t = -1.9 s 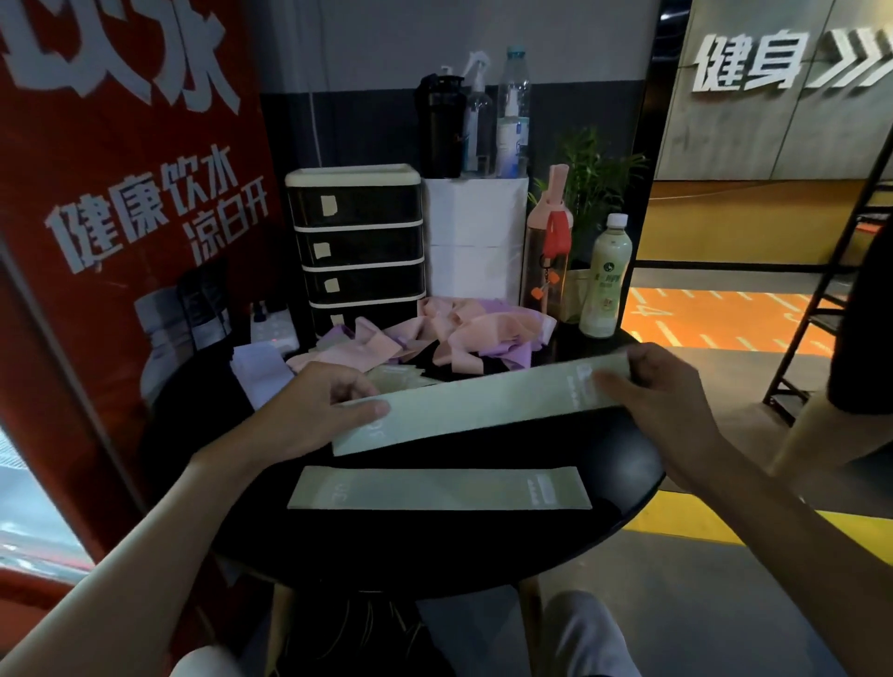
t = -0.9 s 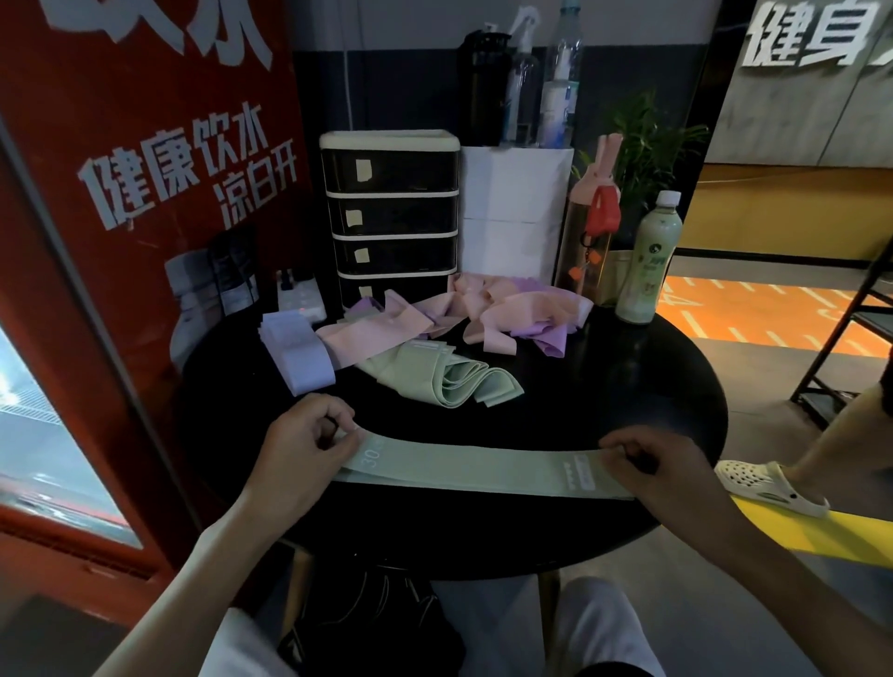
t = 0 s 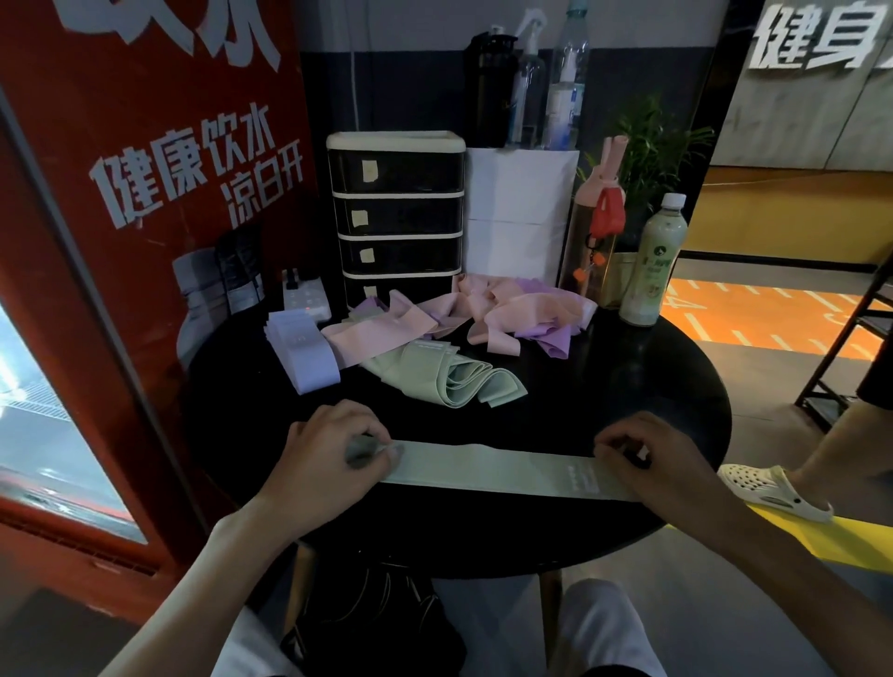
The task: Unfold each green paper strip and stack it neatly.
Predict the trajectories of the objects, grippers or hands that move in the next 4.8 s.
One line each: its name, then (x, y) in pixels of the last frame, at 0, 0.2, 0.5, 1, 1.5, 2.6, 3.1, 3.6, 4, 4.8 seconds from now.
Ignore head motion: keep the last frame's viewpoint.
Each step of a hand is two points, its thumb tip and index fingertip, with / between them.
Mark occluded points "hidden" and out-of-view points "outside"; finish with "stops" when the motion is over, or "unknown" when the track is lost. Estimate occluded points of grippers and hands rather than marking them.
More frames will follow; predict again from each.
light green strip: hidden hidden hidden (432, 368) (435, 371) (429, 387) (431, 385) (480, 327) (478, 311) (492, 391)
left hand: (396, 449)/(388, 448) (418, 414)/(410, 415) (427, 428)/(418, 425) (429, 426)/(417, 425) (427, 428)/(415, 427) (417, 427)/(415, 422) (397, 391)/(398, 390) (465, 332)/(469, 331) (451, 311)/(457, 317) (379, 382)/(378, 371)
right hand: (598, 455)/(593, 453) (531, 417)/(527, 417) (439, 352)/(443, 362) (428, 344)/(453, 364) (437, 354)/(448, 323) (432, 355)/(433, 343) (449, 312)/(435, 315) (496, 202)/(486, 182) (577, 193)/(570, 180) (617, 332)/(612, 322)

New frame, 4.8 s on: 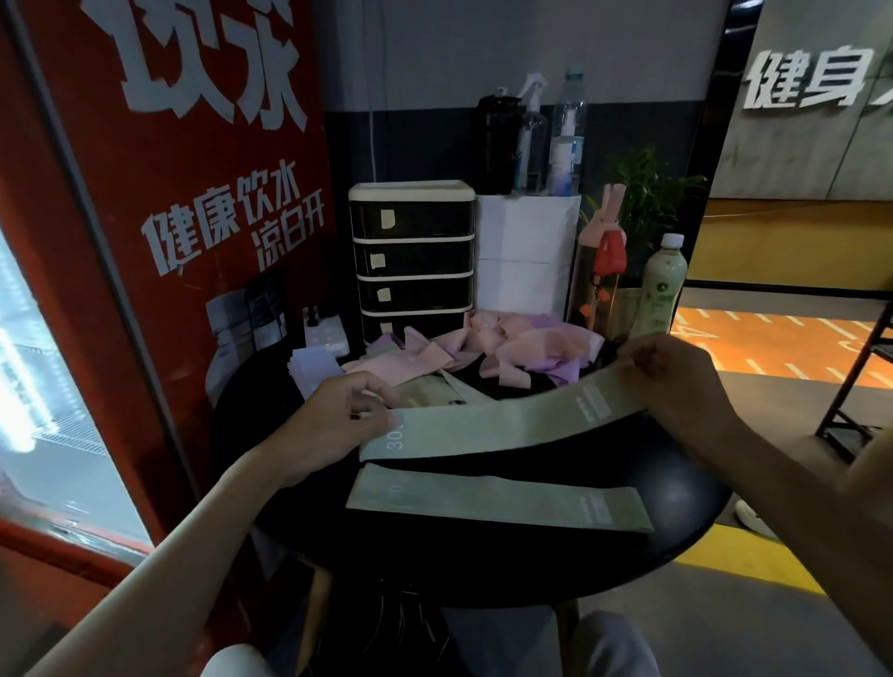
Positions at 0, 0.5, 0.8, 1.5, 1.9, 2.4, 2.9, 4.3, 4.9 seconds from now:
light green strip: (505, 424) (501, 495) stops
light green strip: (469, 395) (469, 395) (469, 395) (469, 395) (469, 395) (469, 395) (476, 401) (499, 403) (528, 376)
left hand: (399, 417)/(398, 406) (394, 449)/(383, 448) (392, 460)/(384, 458) (413, 495)/(409, 465) (407, 510)/(403, 473) (449, 473)/(442, 459) (478, 483)/(466, 478) (468, 471)/(462, 472) (521, 367)/(514, 379)
right hand: (622, 368)/(616, 358) (619, 475)/(615, 470) (617, 480)/(614, 476) (608, 532)/(596, 485) (612, 527)/(596, 487) (568, 475)/(572, 461) (485, 429)/(500, 411) (535, 406)/(530, 385) (533, 360)/(526, 324)

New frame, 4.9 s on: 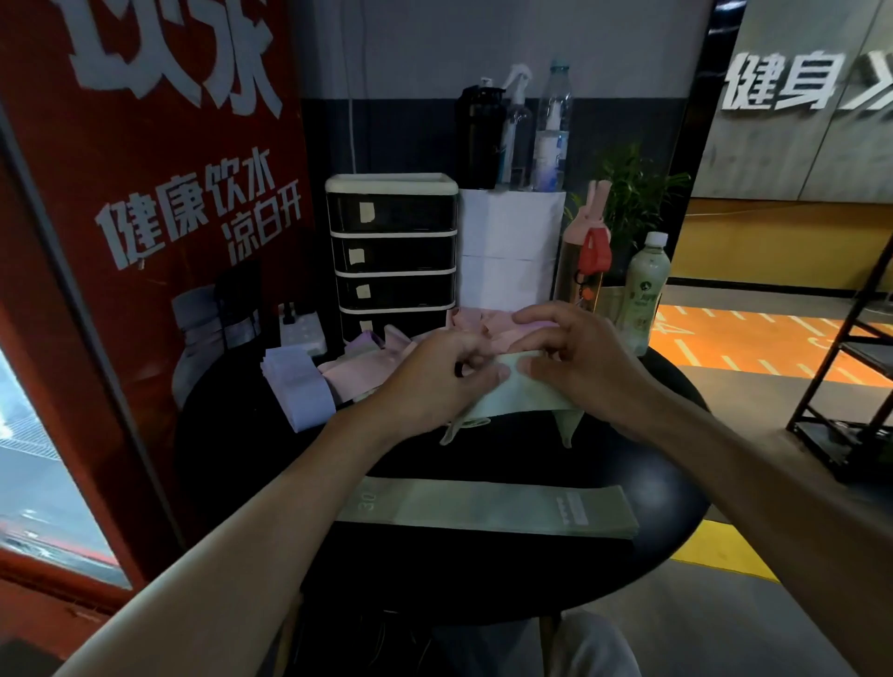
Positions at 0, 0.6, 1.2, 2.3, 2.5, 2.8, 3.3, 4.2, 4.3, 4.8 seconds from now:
light green strip: (513, 388) (474, 368) (496, 366) (496, 333) (485, 323) (443, 351) (479, 482) (480, 498) (481, 498) (487, 505)
left hand: (504, 370)/(498, 382) (420, 333)/(425, 339) (449, 336)/(452, 336) (456, 211)/(459, 207) (413, 210)/(415, 212) (345, 248)/(348, 251) (350, 443)/(344, 431) (355, 478)/(353, 474) (349, 485)/(352, 475) (491, 503)/(488, 479)
right hand: (517, 363)/(511, 325) (534, 383)/(522, 372) (537, 301)/(559, 236) (490, 342)/(499, 310) (503, 352)/(494, 335) (538, 407)/(524, 384) (604, 469)/(609, 471) (605, 483)/(602, 487) (602, 489)/(599, 490) (602, 482)/(597, 484)

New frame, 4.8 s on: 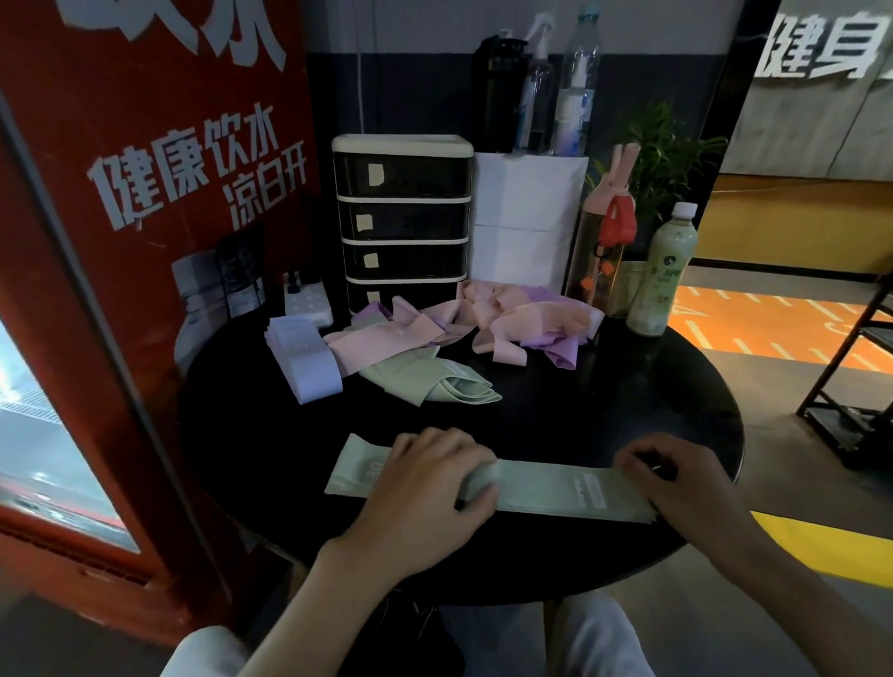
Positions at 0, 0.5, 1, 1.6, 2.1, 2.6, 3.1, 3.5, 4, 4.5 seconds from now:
light green strip: hidden (456, 383) (451, 379) (431, 345) (452, 296) (517, 283) (529, 306) (527, 336) (496, 459) (489, 473)
left hand: (503, 482)/(499, 457) (501, 483)/(492, 462) (497, 481)/(487, 463) (495, 484)/(490, 465) (444, 342)/(440, 319) (496, 270)/(494, 267) (474, 374)/(467, 392) (427, 366)/(427, 364) (373, 411)/(363, 397) (361, 435)/(355, 422)
right hand: (619, 464)/(614, 465) (489, 367)/(493, 383) (462, 384)/(469, 361) (485, 303)/(481, 300) (499, 213)/(500, 205) (535, 180)/(539, 162) (593, 197)/(595, 178) (635, 264)/(646, 242) (618, 437)/(612, 432) (620, 463)/(613, 462)

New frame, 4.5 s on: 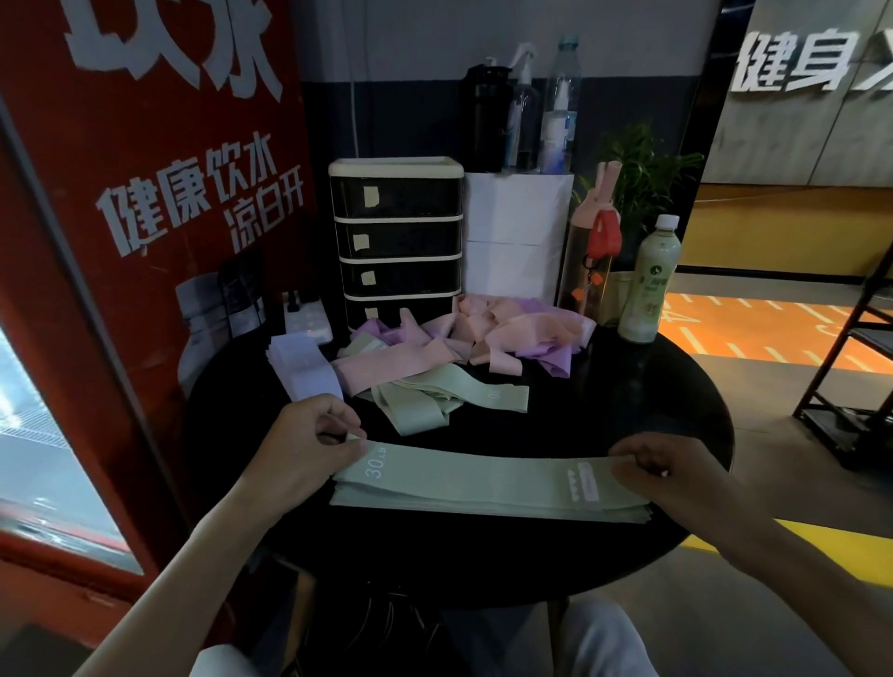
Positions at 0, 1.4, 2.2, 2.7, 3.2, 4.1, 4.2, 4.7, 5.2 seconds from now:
light green strip: (467, 387) (467, 387) (463, 385) (465, 364) (512, 309) (572, 289) (567, 290) (519, 271) (473, 344)
left hand: (364, 447)/(358, 434) (488, 493)/(483, 482) (503, 478)/(496, 467) (505, 479)/(495, 468) (490, 320)/(487, 334) (566, 181)/(565, 180) (558, 172)/(556, 175) (447, 156)/(454, 162) (353, 258)/(359, 263)
right hand: (614, 466)/(607, 465) (611, 492)/(605, 480) (509, 397)/(526, 395) (525, 347)/(534, 353) (548, 247)/(556, 232) (567, 229)/(594, 196) (561, 233)/(586, 198) (546, 339)/(547, 298) (592, 404)/(584, 374)

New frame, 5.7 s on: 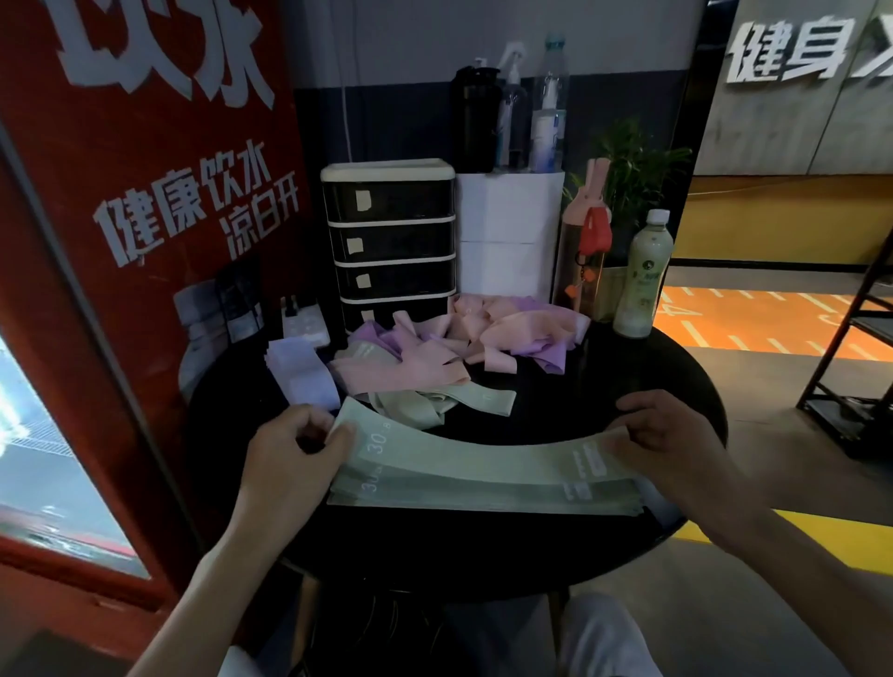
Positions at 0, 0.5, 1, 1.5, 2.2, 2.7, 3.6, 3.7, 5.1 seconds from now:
light green strip: (481, 463) (484, 478) stops
light green strip: (460, 392) (460, 392) (460, 392) (460, 392) (460, 392) (460, 392) (488, 308) (507, 317) (523, 299)
left hand: (348, 424)/(341, 443) (350, 457)/(339, 469) (353, 467)/(344, 471) (446, 468)/(445, 457) (474, 491)/(471, 487) (473, 492)/(472, 485) (473, 301)/(472, 299) (489, 245)/(483, 227) (486, 180)/(493, 175)
right hand: (604, 437)/(612, 410) (609, 459)/(609, 425) (610, 470)/(604, 453) (611, 472)/(600, 470) (543, 409)/(540, 411) (496, 404)/(513, 406) (537, 247)/(563, 194) (539, 235)/(570, 178) (511, 293)/(528, 247)

